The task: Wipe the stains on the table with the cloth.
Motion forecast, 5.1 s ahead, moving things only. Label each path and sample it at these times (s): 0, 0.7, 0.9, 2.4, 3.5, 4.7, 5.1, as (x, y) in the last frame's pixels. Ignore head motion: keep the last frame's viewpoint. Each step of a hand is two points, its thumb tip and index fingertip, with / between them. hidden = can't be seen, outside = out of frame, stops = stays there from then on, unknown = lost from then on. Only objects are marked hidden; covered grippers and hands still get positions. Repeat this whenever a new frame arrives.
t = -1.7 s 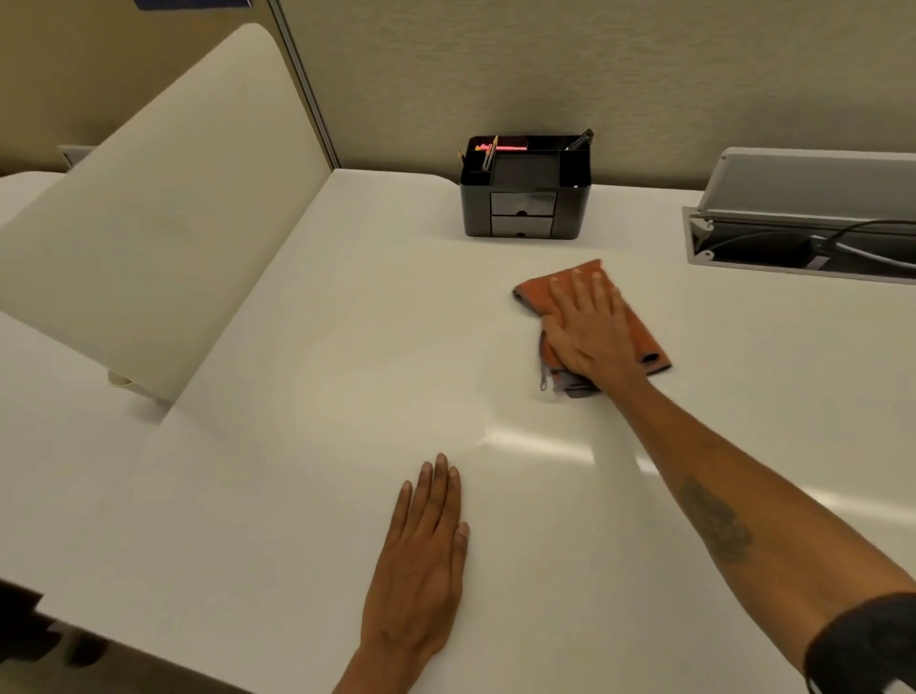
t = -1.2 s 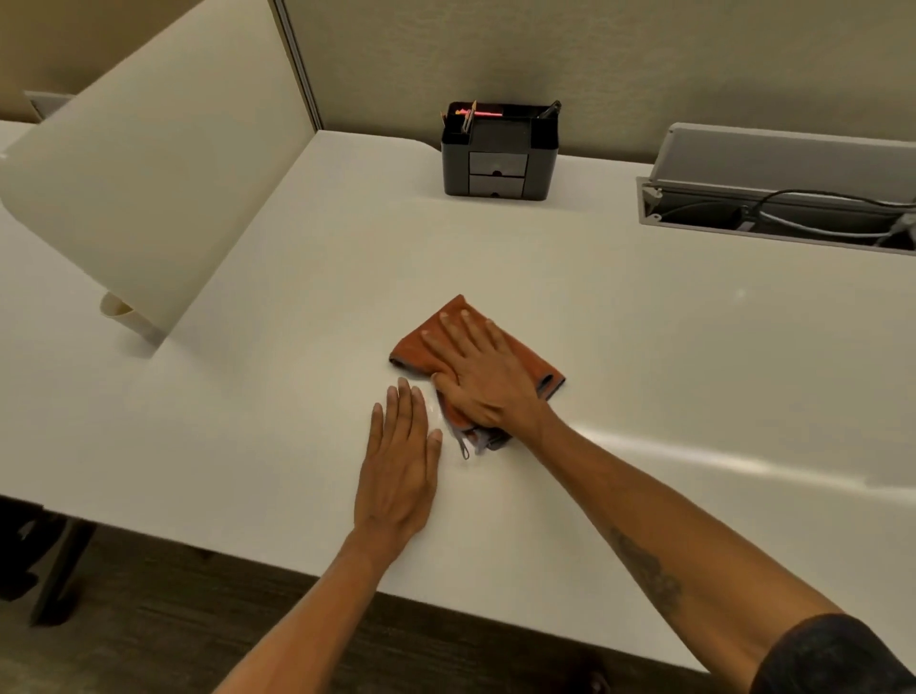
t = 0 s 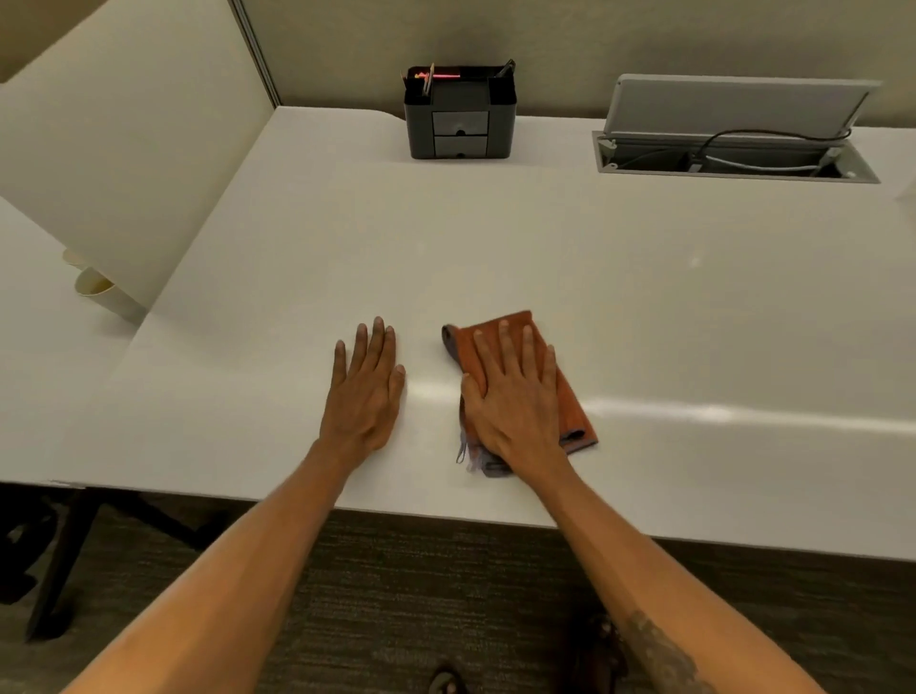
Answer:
orange and grey cloth: (518, 391) (663, 440) (831, 462) (896, 466) (913, 381) (816, 247) (711, 228)
left hand: (394, 367)/(383, 327) (395, 372)/(387, 331) (399, 373)/(389, 333) (410, 363)/(386, 338) (451, 364)/(424, 331) (446, 359)/(425, 327) (444, 357)/(424, 326)
right hand: (475, 375)/(485, 333) (621, 410)/(636, 366) (788, 426)/(811, 390) (854, 428)/(866, 389) (866, 354)/(879, 323) (778, 230)/(799, 206) (674, 211)/(696, 188)

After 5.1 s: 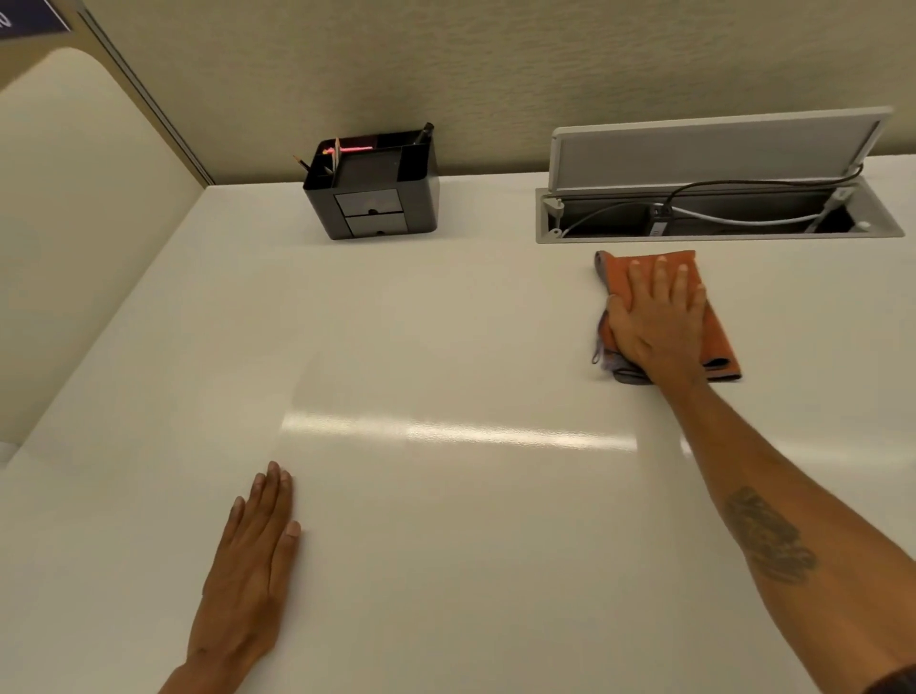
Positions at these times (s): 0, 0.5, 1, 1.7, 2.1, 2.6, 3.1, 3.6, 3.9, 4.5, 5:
orange and grey cloth: (664, 316) (490, 319) (374, 363) (325, 516) (328, 616) (345, 681) (713, 688) (534, 597) (351, 528) (622, 469) outside
left hand: (292, 529)/(285, 475) (286, 525)/(282, 472) (276, 525)/(262, 471) (256, 548)/(241, 487) (250, 571)/(249, 507) (230, 598)/(237, 524) (251, 606)/(242, 528) (263, 600)/(233, 522) (260, 596)/(235, 521) (255, 595)/(250, 525) (252, 599)/(247, 527)
right hand: (615, 298)/(645, 265) (440, 308)/(464, 275) (331, 363)/(331, 322) (270, 535)/(256, 476) (250, 637)/(247, 558) (286, 688)/(282, 605) (669, 632)/(702, 564) (494, 552)/(544, 503) (300, 510)/(329, 452) (588, 445)/(608, 398) (881, 600)/outside

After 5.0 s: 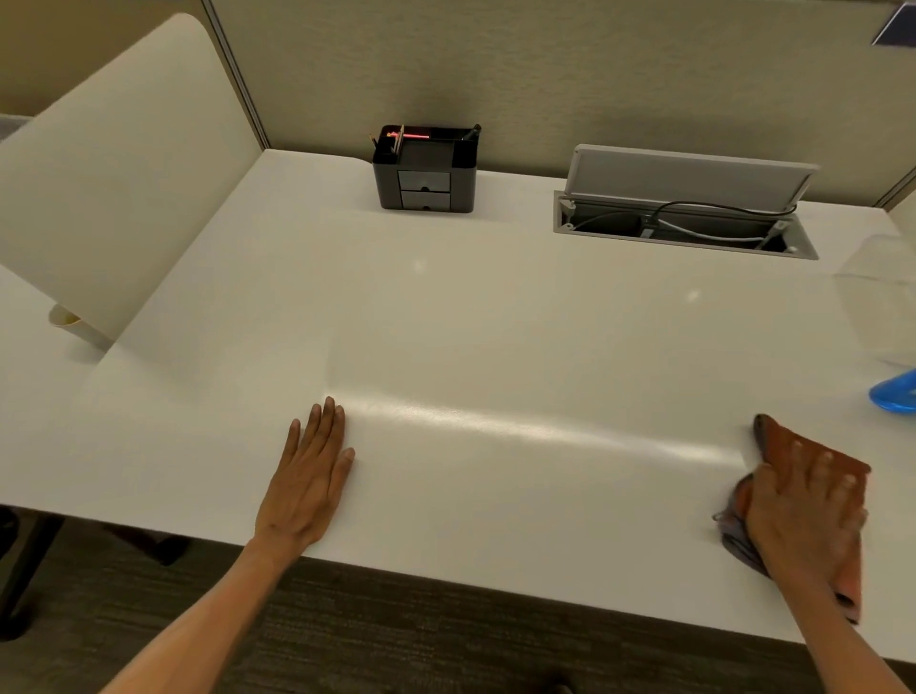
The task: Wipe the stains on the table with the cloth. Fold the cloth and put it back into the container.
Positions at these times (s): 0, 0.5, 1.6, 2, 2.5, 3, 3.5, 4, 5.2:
orange and grey cloth: (801, 512) (615, 510) (353, 529) (438, 490) (572, 429) (722, 376) (832, 392) (878, 403) (708, 353)
left hand: (347, 452)/(336, 408) (341, 449)/(333, 406) (302, 409)/(312, 379) (313, 374)/(342, 374) (531, 384)/(533, 388) (690, 333)/(683, 313) (773, 321)/(756, 302) (821, 322)/(800, 316) (683, 316)/(663, 311)
right hand: (773, 474)/(811, 455) (573, 466)/(616, 438) (334, 480)/(353, 444) unknown

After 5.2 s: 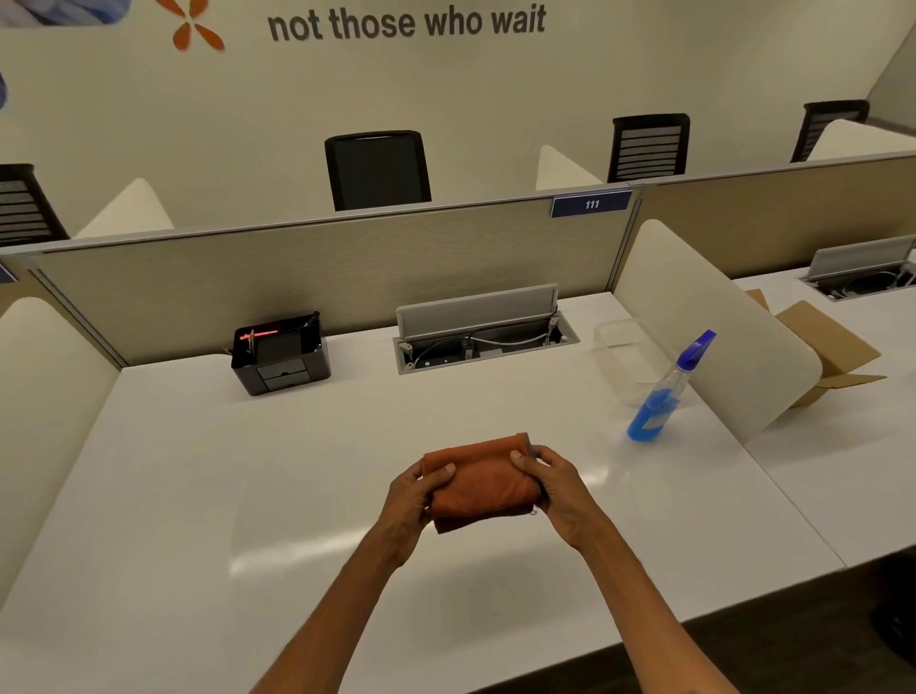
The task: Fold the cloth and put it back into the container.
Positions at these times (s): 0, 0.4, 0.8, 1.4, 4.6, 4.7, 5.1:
orange and grey cloth: (481, 482) (491, 483) (524, 439) (579, 399) hidden (649, 356) (646, 362)
left hand: (457, 467)/(453, 459) (470, 471)/(465, 460) (508, 444)/(498, 428) (565, 404)/(552, 391) unknown
right hand: (510, 454)/(512, 451) (525, 455)/(531, 452) (558, 429)/(552, 427) (581, 400)/(591, 399) unknown

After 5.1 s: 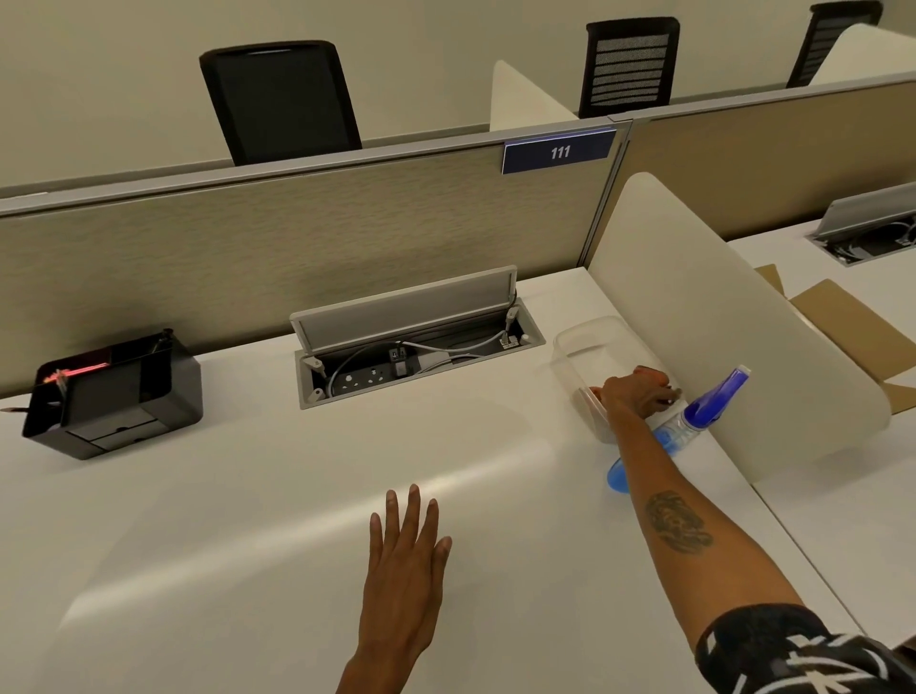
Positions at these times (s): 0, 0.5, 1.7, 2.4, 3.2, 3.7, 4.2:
blue spray bottle: (678, 429) (678, 429) (677, 437) (670, 439) (700, 319) (655, 318) (637, 320)
left hand: (441, 534)/(430, 487) (460, 530)/(447, 482) (481, 550)/(458, 490) (464, 567)/(427, 486) (460, 523)/(422, 455) (470, 485)/(433, 432) (472, 463)/(436, 417)
right hand: (620, 387)/(647, 386) (583, 394)/(605, 409) (633, 465)/(685, 459) (664, 439)/(689, 426) (695, 308)/(728, 293) (649, 306)/(673, 298) (630, 306)/(654, 299)

